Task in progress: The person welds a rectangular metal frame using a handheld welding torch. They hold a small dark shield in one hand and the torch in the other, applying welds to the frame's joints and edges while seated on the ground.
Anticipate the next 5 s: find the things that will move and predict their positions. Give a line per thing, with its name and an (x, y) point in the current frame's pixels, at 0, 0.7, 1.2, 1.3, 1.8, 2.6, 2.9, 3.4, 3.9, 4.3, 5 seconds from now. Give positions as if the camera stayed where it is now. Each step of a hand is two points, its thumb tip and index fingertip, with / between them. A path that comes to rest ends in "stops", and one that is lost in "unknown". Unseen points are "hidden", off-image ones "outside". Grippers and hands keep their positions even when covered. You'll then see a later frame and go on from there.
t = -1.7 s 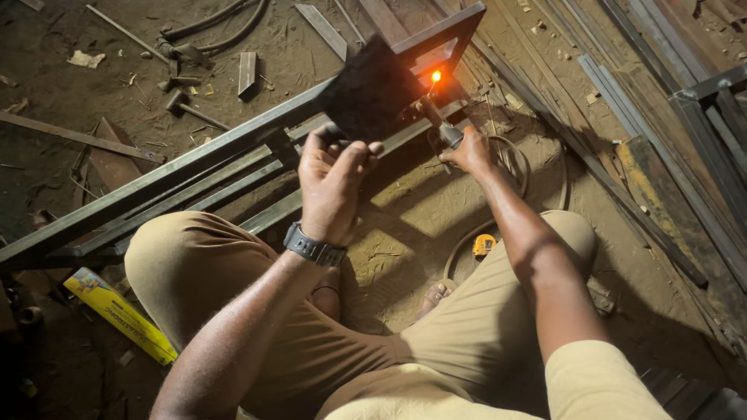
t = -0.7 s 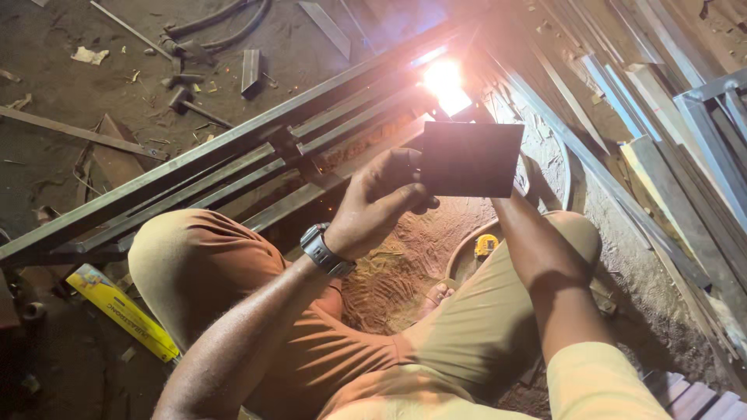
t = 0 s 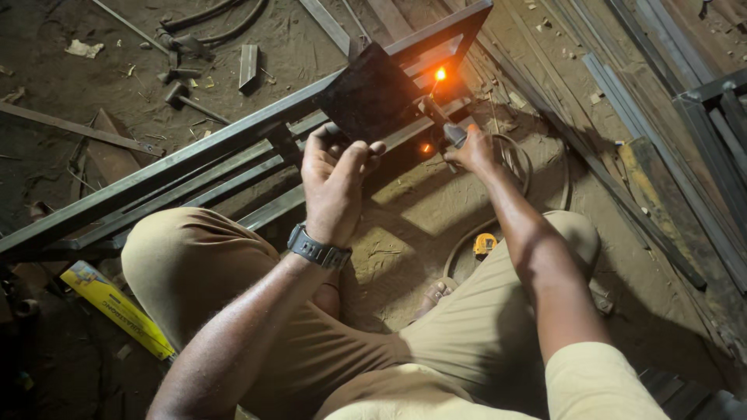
small dark rectangular welding shield: (369, 96) (445, 134) (341, 78) (331, 83) (201, 45) outside outside outside outside (90, 340) (87, 336)
welding torch (electrode holder with cable): (445, 125) (466, 132) (487, 139) (511, 138) (519, 91) (114, 305) (173, 311) (173, 272) (164, 275) (207, 295) hidden
left hand: (361, 143)/(350, 126) (401, 173)/(400, 146) (327, 146)/(321, 117) (314, 146)/(311, 120) (211, 91)/(204, 84) outside outside outside (24, 413)/outside (92, 381)/(73, 369) (98, 381)/(76, 367)
right hand: (445, 157)/(467, 135) (448, 152)/(457, 147) (494, 165)/(511, 138) (516, 161)/(537, 138) (525, 106)/(515, 78) (125, 334)/(140, 312) (159, 347)/(182, 322) (163, 302)/(188, 280) (156, 301)/(179, 282) (170, 293)/(173, 284) (166, 293)/(166, 285)

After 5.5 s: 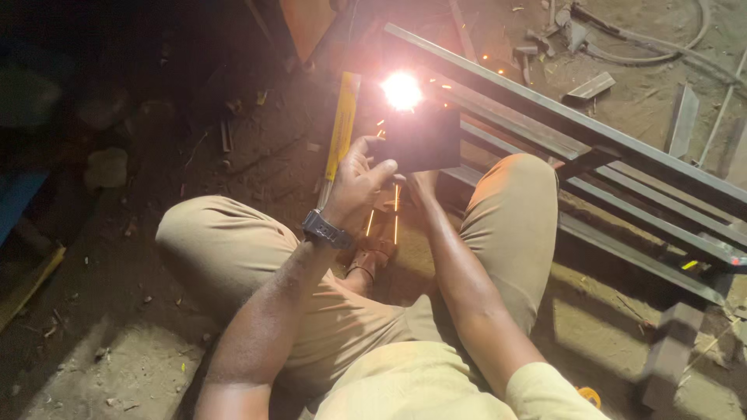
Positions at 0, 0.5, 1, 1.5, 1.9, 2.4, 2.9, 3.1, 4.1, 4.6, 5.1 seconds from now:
small dark rectangular welding shield: (423, 139) (421, 137) (420, 138) (418, 138) (359, 96) (393, 114) (416, 137) (413, 135) (269, 43) (295, 52) (293, 60)
welding torch (electrode holder with cable): hidden hidden hidden hidden (424, 138) (415, 153) hidden hidden outside (437, 5) (436, 8)
left hand: (394, 162)/(393, 138) (393, 164)/(390, 140) (392, 162)/(388, 139) (391, 161)/(387, 139) (350, 134)/(330, 117) (367, 143)/(362, 126) (388, 157)/(385, 138) (383, 158)/(381, 133) (287, 97)/(279, 107) (311, 93)/(305, 96) (309, 96)/(305, 97)
right hand: (397, 155)/(398, 154) (394, 161)/(396, 160) (398, 151)/(400, 152) (400, 150)/(403, 152) (403, 146)/(409, 147) (399, 150)/(405, 154) (396, 151)/(400, 153) (396, 148)/(401, 150) (451, 62)/outside (449, 66)/outside (449, 69)/outside

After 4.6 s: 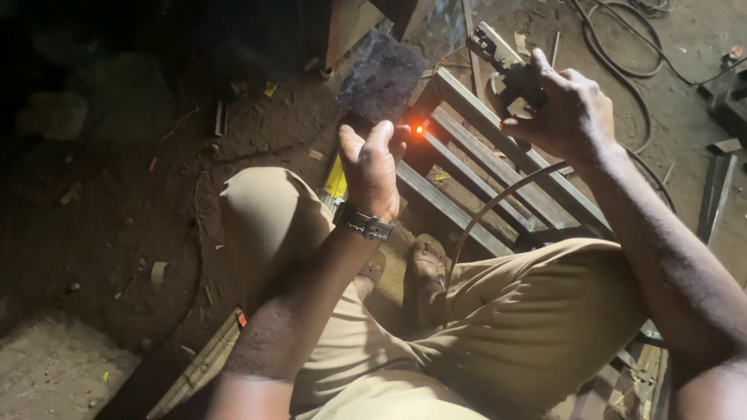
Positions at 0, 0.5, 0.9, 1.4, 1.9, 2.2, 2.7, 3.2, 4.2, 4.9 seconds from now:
small dark rectangular welding shield: (382, 79) (366, 82) (415, 78) (452, 105) (362, 79) (375, 80) (445, 103) (375, 82) (450, 107) (380, 86)
left hand: (386, 123)/(375, 122) (374, 122)/(363, 120) (401, 128)/(387, 107) (418, 145)/(415, 117) (367, 122)/(334, 122) (378, 126)/(353, 118) (413, 145)/(408, 121) (376, 128)/(348, 121) (415, 142)/(404, 118) (382, 130)/(368, 120)
right hand: (506, 131)/(534, 51) (505, 134)/(532, 54) (504, 133)/(531, 55) (504, 128)/(508, 88) (505, 132)/(534, 57) (505, 135)/(529, 60) (503, 129)/(512, 89) (502, 132)/(529, 59) (501, 131)/(524, 62) (501, 138)/(524, 63)

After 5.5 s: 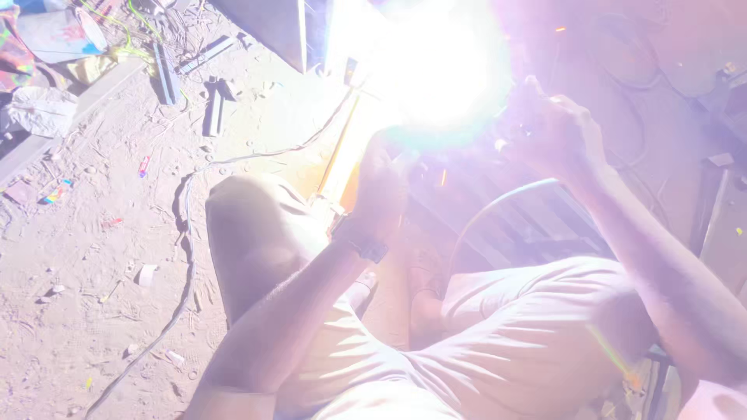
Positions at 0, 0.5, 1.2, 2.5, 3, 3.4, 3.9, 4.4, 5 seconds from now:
small dark rectangular welding shield: (449, 120) (384, 97) (451, 123) (394, 92) (450, 116) (361, 86) (410, 97) (394, 96) (374, 94)
left hand: (415, 153)/(411, 141) (384, 141)/(375, 132) (419, 162)/(425, 150) (385, 140)/(370, 130) (413, 152)/(406, 124) (366, 132)/(359, 136) (397, 143)/(383, 138) (412, 149)/(399, 135) (376, 138)/(375, 143)
right hand: (501, 146)/(532, 77) (503, 150)/(531, 75) (501, 148)/(514, 94) (503, 149)/(534, 76) (503, 142)/(521, 105) (503, 146)/(534, 75) (502, 148)/(533, 76) (507, 143)/(536, 74) (504, 142)/(541, 72)

